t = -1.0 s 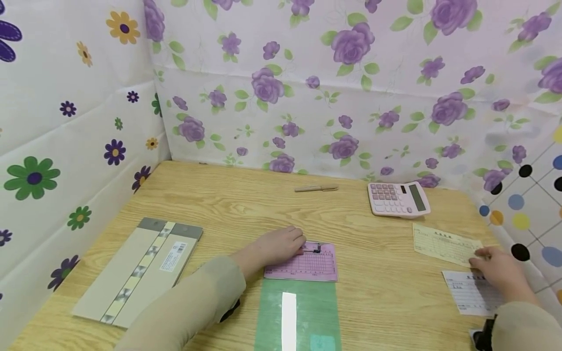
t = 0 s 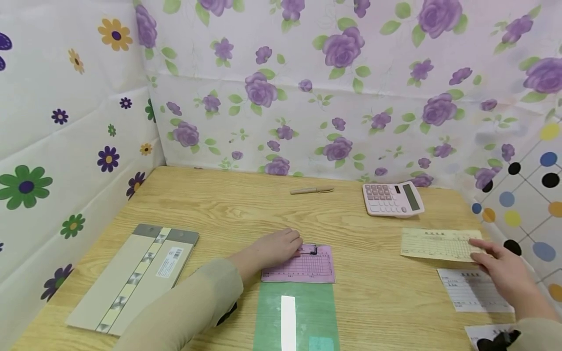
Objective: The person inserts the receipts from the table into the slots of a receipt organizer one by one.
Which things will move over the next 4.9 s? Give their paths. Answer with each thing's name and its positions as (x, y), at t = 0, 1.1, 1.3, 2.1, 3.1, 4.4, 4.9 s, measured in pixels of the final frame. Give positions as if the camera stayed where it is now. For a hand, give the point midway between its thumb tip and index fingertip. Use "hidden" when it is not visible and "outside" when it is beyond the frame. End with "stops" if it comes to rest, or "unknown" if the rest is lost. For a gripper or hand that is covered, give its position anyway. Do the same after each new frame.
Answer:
yellow receipt: (441, 245) (357, 268) (345, 276) (308, 283) (299, 276) (298, 265) (299, 265)
right hand: (460, 242) (378, 253) (361, 259) (327, 269) (318, 265) (315, 258) (334, 255)

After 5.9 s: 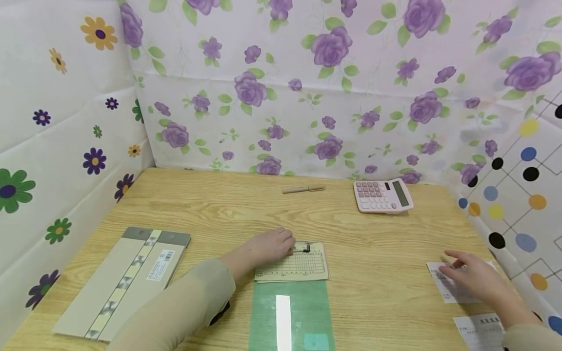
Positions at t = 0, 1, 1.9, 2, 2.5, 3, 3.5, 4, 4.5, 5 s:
white receipt: (462, 284) hidden (446, 271) (442, 270) (439, 267) (439, 266) (435, 267) (432, 269) (429, 264) (394, 248)

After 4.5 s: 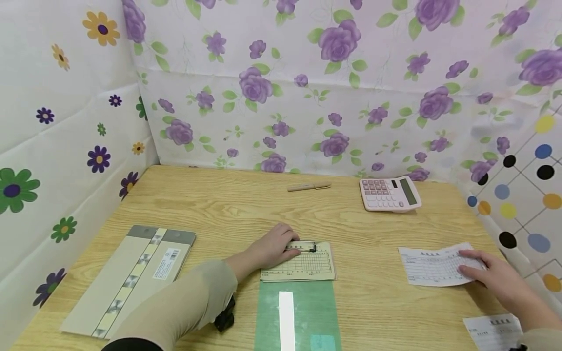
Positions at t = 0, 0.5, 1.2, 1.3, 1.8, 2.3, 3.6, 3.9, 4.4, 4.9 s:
white receipt: (440, 265) (403, 251) (354, 260) (345, 265) (311, 284) (304, 283) (300, 280) (298, 282) (301, 284) (297, 279)
green clipboard: (298, 301) (298, 301) (298, 301) (298, 301) (298, 301) (298, 301) (306, 309) (308, 310) (310, 315) (309, 307)
right hand: (450, 254) (416, 236) (367, 242) (357, 245) (325, 264) (318, 266) (316, 262) (315, 264) (317, 267) (315, 259)

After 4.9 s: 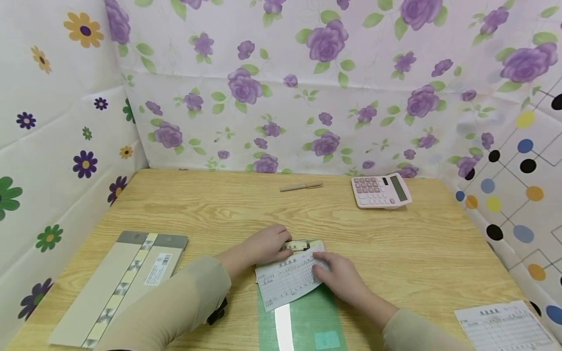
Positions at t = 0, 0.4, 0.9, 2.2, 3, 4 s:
white receipt: (292, 279) (293, 277) (292, 276) (290, 268) (290, 266) (293, 261)

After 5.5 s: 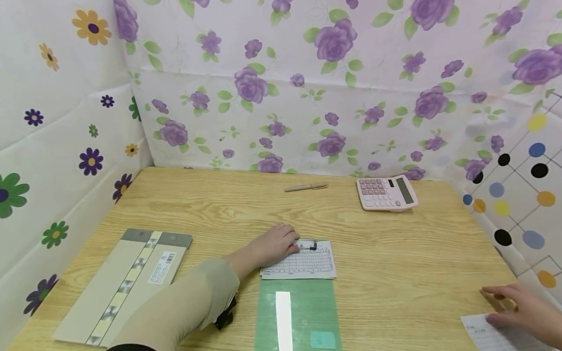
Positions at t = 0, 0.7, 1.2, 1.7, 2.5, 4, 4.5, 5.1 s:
white receipt: (494, 332) (477, 318) (432, 285) (431, 280) (428, 276) (417, 256) (375, 262) (335, 274)
right hand: (473, 301) (462, 292) (423, 266) (441, 267) (441, 270) (433, 248) (391, 247) (347, 255)

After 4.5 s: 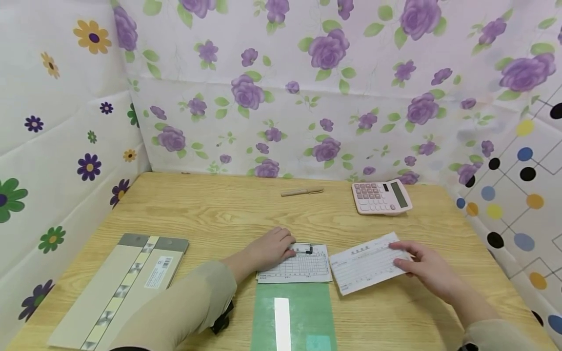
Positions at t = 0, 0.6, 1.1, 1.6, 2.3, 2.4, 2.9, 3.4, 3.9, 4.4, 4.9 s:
white receipt: (369, 263) (329, 276) (296, 284) (294, 282) (291, 278) (292, 277) (292, 276) (293, 273) (294, 269) (294, 272) (294, 266)
right hand: (386, 250) (342, 258) (312, 262) (309, 264) (308, 265) (308, 265) (309, 263) (310, 261) (310, 258) stops

